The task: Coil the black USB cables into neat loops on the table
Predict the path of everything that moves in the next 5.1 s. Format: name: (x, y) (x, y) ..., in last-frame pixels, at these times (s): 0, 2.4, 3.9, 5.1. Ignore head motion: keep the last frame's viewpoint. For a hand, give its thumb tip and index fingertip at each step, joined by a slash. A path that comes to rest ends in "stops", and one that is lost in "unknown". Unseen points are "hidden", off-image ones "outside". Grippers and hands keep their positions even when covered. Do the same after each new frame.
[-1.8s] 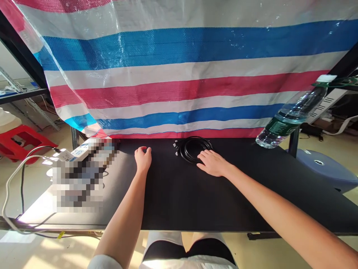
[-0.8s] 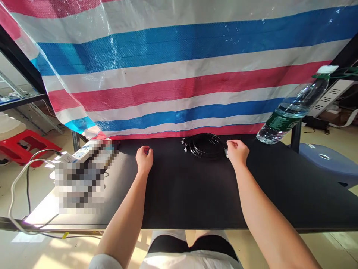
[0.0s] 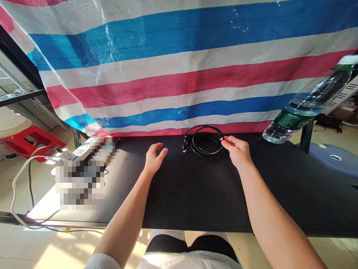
black USB cable: (206, 140) (180, 145) (183, 153) (164, 151)
left hand: (166, 149)/(165, 146) (139, 137)/(143, 144) (165, 146)/(162, 156) (153, 153)/(152, 149)
right hand: (217, 140)/(217, 139) (235, 132)/(227, 141) (196, 148)/(201, 156) (175, 148)/(178, 152)

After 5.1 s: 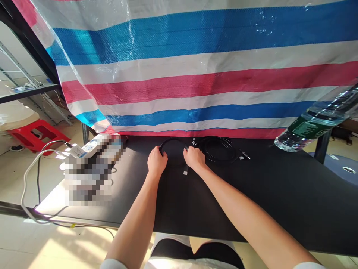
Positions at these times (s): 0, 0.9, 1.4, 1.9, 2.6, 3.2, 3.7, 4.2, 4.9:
black USB cable: (174, 152) (171, 145) (176, 146) stops
black USB cable: (216, 149) (216, 149) (216, 149) (218, 149) (219, 144) (203, 150) (203, 150) (200, 146) (198, 143)
left hand: (162, 153)/(161, 150) (171, 154)/(166, 148) (172, 154)/(171, 144) (169, 150)/(169, 143) (196, 162)/(193, 150) (174, 144)/(177, 147) (169, 137)/(167, 145) (126, 145)/(126, 152) (157, 135)/(156, 146)
right hand: (185, 150)/(187, 154) (187, 138)/(188, 140) (238, 148)/(235, 146) (233, 153)/(232, 154) (237, 142)/(235, 142) (240, 152)/(235, 147) unknown

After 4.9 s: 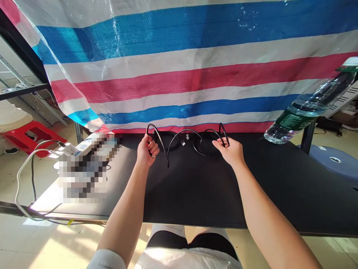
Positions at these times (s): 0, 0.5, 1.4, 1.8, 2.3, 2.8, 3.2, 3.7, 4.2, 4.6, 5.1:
black USB cable: (187, 137) (190, 135) (180, 145) (198, 146) (199, 145) (185, 144) (170, 139) (165, 140) (162, 140) (165, 139) (167, 140)
left hand: (148, 131)/(147, 141) (148, 131)/(149, 142) (160, 133)/(160, 147) (155, 131)/(154, 147) (191, 153)/(186, 150) (171, 143)/(170, 147) (159, 140)/(159, 143) (159, 146)/(152, 137) (168, 151)/(168, 148) (168, 151)/(173, 151) (164, 152)/(170, 150)
right hand: (212, 139)/(217, 143) (201, 143)/(219, 144) (185, 158)/(197, 158) (203, 146)/(209, 147) (211, 140)/(217, 154) (189, 146)/(191, 157) (181, 140)/(184, 143) (176, 137)/(177, 138) (174, 135)/(173, 133) (184, 140)/(180, 138) (224, 144)/(222, 142)

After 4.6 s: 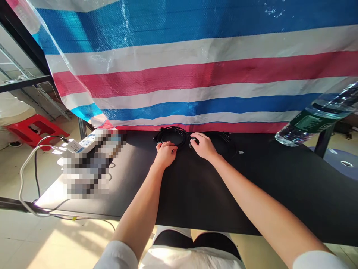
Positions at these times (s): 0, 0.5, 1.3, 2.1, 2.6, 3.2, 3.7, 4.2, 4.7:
black USB cable: (219, 143) (219, 143) (218, 143) (229, 140) (204, 137) (205, 139) (206, 142) (200, 143) (201, 140)
left hand: (174, 150)/(180, 151) (170, 151)/(177, 149) (174, 146)/(168, 135) (195, 153)/(189, 139) (167, 134)/(168, 142) (151, 136)/(153, 142) (140, 141)/(140, 145) (156, 138)/(158, 141) (159, 135)/(161, 144)
right hand: (192, 140)/(187, 137) (233, 145)/(231, 142) (231, 149)/(234, 150) (245, 144)/(244, 144) (239, 141)/(236, 138) (255, 140)/(265, 145) (306, 144)/(286, 152) (248, 133)/(247, 138) (226, 141)/(230, 144)

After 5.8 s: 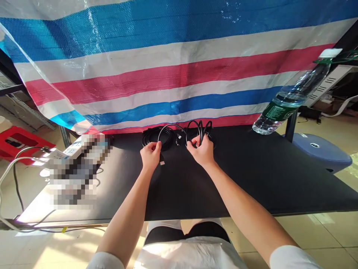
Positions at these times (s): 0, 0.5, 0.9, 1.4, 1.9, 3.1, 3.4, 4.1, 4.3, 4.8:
black USB cable: (189, 133) (180, 149) (171, 148) (172, 148) (157, 137) stops
left hand: (160, 142)/(159, 150) (176, 148)/(175, 150) (163, 142)/(160, 149) (161, 139)/(157, 153) (147, 139)/(141, 133) (158, 149)/(162, 147) (152, 145)/(153, 142) (153, 143)/(152, 140) (169, 149)/(166, 140) (166, 147)/(166, 149)
right hand: (184, 140)/(197, 143) (191, 143)/(199, 154) (177, 152)/(184, 156) (178, 147)/(184, 151) (167, 133)/(169, 139) (185, 138)/(184, 140) (210, 140)/(211, 139) unknown

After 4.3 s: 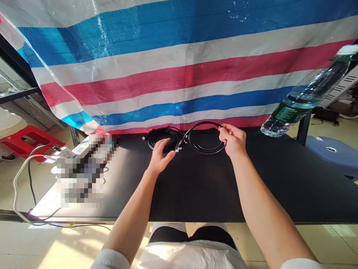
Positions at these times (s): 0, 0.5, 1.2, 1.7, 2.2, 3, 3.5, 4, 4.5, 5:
black USB cable: (206, 137) (201, 141) (185, 151) (182, 162) (187, 141) (183, 147) (180, 150) (187, 146) (183, 151) (177, 152)
left hand: (174, 150)/(171, 141) (170, 148)/(170, 150) (142, 137)/(149, 151) (150, 134)/(157, 152) (119, 138)/(134, 149) (157, 136)/(157, 149) (165, 143)/(165, 150) (164, 143)/(161, 153) (179, 152)/(177, 157) (175, 149)/(163, 162)
right hand: (217, 127)/(217, 128) (234, 120)/(225, 129) (210, 144)/(208, 135) (194, 154)/(194, 157) (241, 128)/(241, 135) (208, 137)/(212, 140) (189, 150)/(200, 144) (196, 134)/(203, 144) (190, 152)/(202, 156) (183, 148)/(193, 153)

